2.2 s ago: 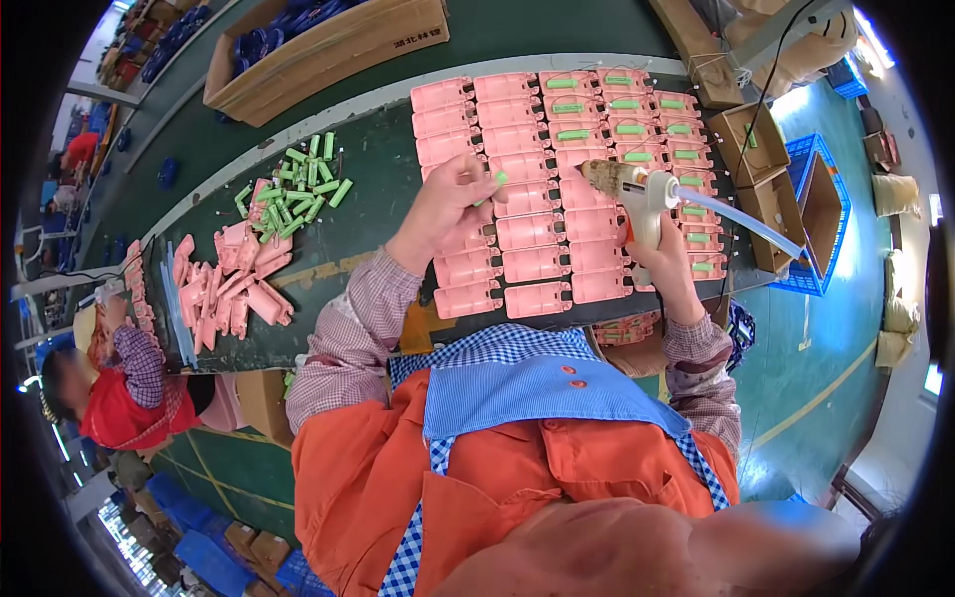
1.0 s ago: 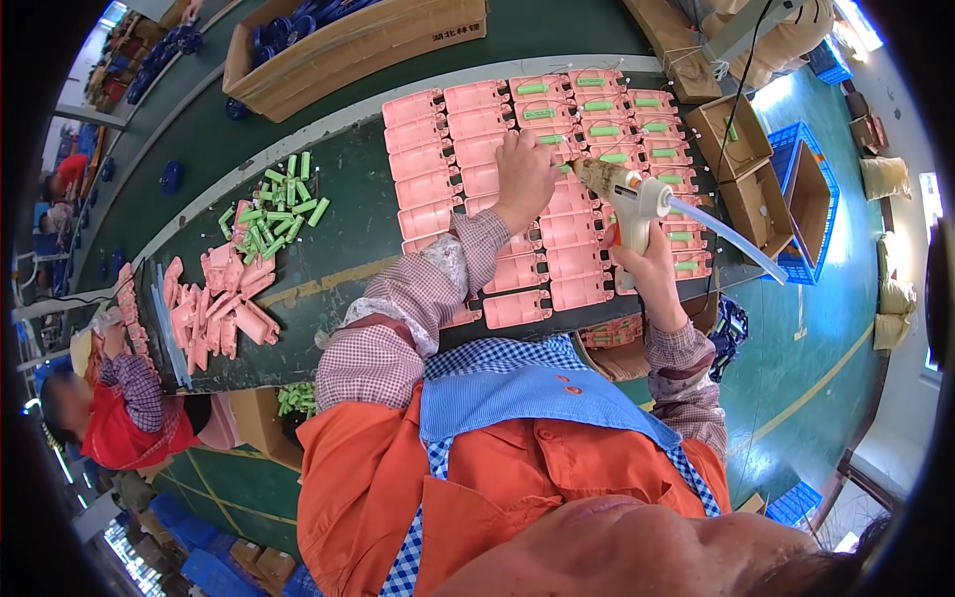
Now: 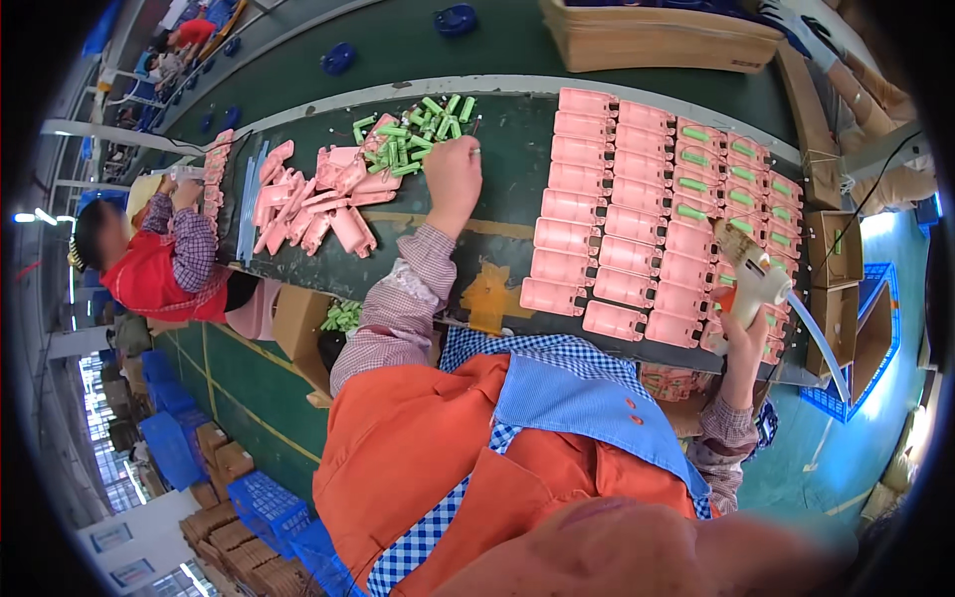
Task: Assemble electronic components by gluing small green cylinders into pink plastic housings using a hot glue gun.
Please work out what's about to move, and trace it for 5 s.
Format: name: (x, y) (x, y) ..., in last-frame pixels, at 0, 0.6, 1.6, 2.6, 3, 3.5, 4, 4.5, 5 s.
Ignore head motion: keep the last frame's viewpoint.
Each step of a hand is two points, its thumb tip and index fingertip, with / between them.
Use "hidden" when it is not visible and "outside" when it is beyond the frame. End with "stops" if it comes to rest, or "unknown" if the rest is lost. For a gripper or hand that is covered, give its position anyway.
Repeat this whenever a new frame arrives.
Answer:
white hot glue gun: (754, 275) (756, 285) (732, 296) (740, 303) (740, 309) (741, 306) (725, 325) (726, 330) (730, 341)
small green cylinder: hidden (433, 148) (653, 209) (691, 241) stops
small green cylinder: hidden hidden hidden hidden hidden hidden (540, 159) (674, 260) (684, 269)
left hand: (479, 154)/(479, 148) (445, 152)/(445, 141) (645, 213)/(646, 211) (684, 241)/(683, 233) (649, 210)/(651, 201) (465, 154)/(458, 146) (534, 168)/(530, 161) (663, 261)/(662, 249) (669, 262)/(679, 254)
right hand: (727, 313)/(733, 292) (727, 322)/(734, 297) (704, 334)/(710, 318) (708, 338)/(717, 319) (708, 343)/(719, 322) (711, 345)/(719, 326) (696, 364)/(706, 335) (695, 369)/(705, 345) (696, 377)/(706, 352)

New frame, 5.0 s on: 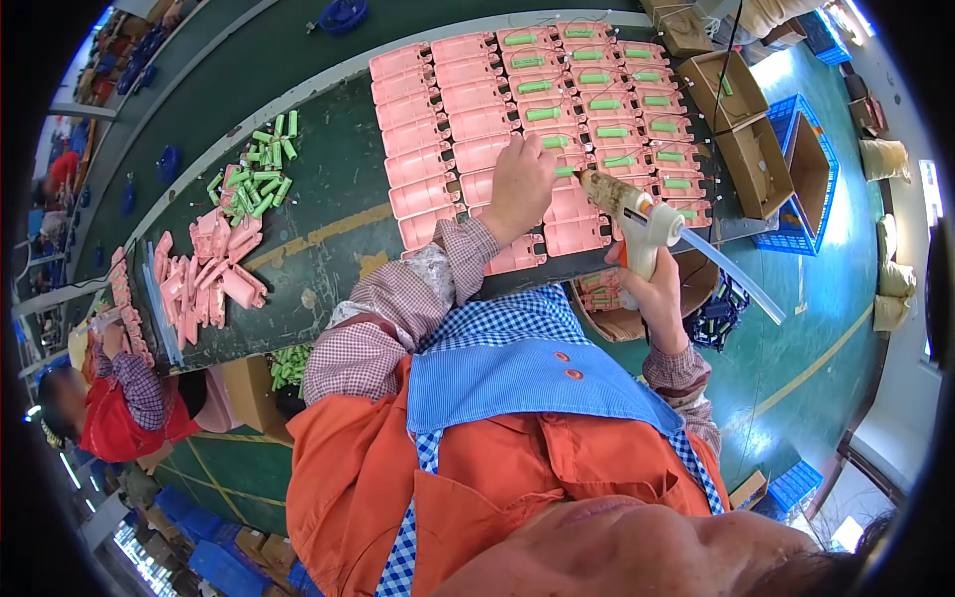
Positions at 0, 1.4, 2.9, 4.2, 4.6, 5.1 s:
white hot glue gun: (645, 221) (638, 214) (646, 221) (640, 250) (652, 256) (649, 250)
small green cylinder: hidden hidden (265, 194) (538, 191) (568, 200) (570, 203)
left hand: (545, 173)/(553, 160) (287, 186)/(283, 184) (265, 197)/(272, 191) (531, 200)/(529, 185) (562, 206)/(560, 190) (563, 202)/(561, 195)
right hand: (624, 273)/(624, 244) (621, 264)/(621, 234) (631, 272)/(625, 236) (617, 299)/(619, 277) (627, 303)/(630, 283) (622, 298)/(628, 280)

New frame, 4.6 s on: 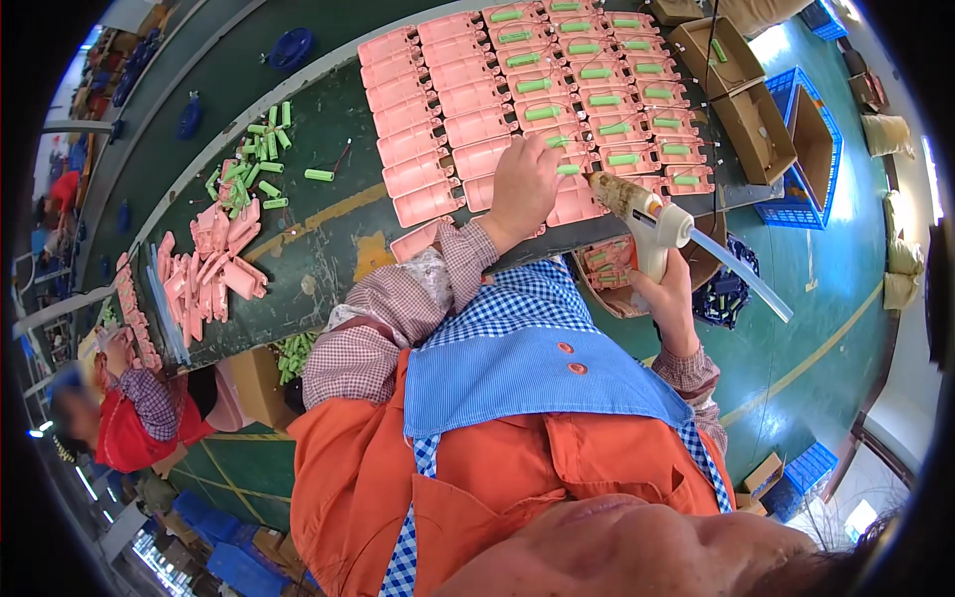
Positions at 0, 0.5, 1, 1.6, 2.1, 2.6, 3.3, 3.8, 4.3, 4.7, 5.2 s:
white hot glue gun: (655, 222) (651, 216) (651, 225) (661, 229) (636, 250) (654, 256) (657, 261) (657, 260) (661, 235) (635, 201) (593, 146)
small green cylinder: (318, 175) (318, 175) (318, 175) (307, 167) (483, 178) (574, 204) stops
left hand: (560, 177)/(557, 160) (561, 173)/(558, 166) (478, 154)/(476, 146) (311, 176)/(302, 167) (474, 182)/(468, 171) (561, 209)/(557, 199) (564, 207)/(562, 196) (511, 185)/(509, 175) (280, 115)/(279, 118) (293, 116)/(289, 120) (247, 171)/(247, 156)
right hand: (633, 272)/(634, 251) (627, 267)/(632, 248) (629, 271)/(630, 241) (635, 274)/(639, 247) (622, 302)/(622, 275) (632, 304)/(634, 280) (633, 305)/(639, 287) (634, 304)/(639, 282) (642, 288)/(646, 256) (622, 261)/(613, 227) (597, 211)/(585, 180)

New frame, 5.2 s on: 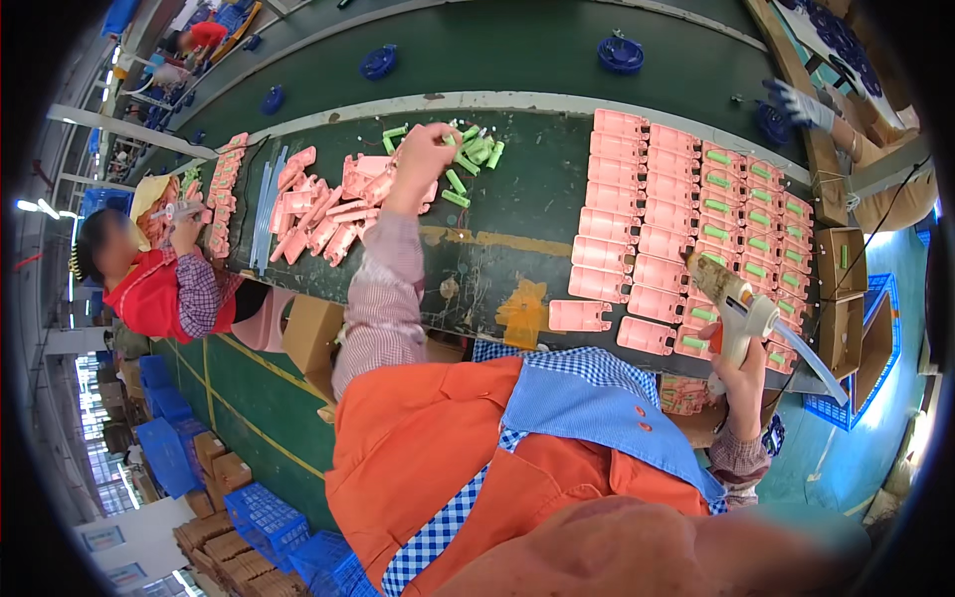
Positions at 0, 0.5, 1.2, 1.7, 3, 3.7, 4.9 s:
white hot glue gun: (742, 310) (746, 304) (733, 171) (729, 170) (735, 176) (745, 188) (724, 193)
small green cylinder: (448, 140) (455, 140) (616, 136) (655, 128) (670, 139) stops
left hand: (447, 150)/(453, 137) (462, 146)/(466, 137) (612, 139)/(612, 135) (654, 131)/(646, 126) (639, 124)/(638, 116) (466, 156)/(466, 155) (596, 143)/(594, 145)
right hand: (721, 360)/(723, 332) (718, 348)/(722, 319) (718, 212)/(717, 197) (711, 210)/(714, 195) (718, 215)/(717, 200) (729, 225)/(730, 207) (708, 237)/(708, 217)

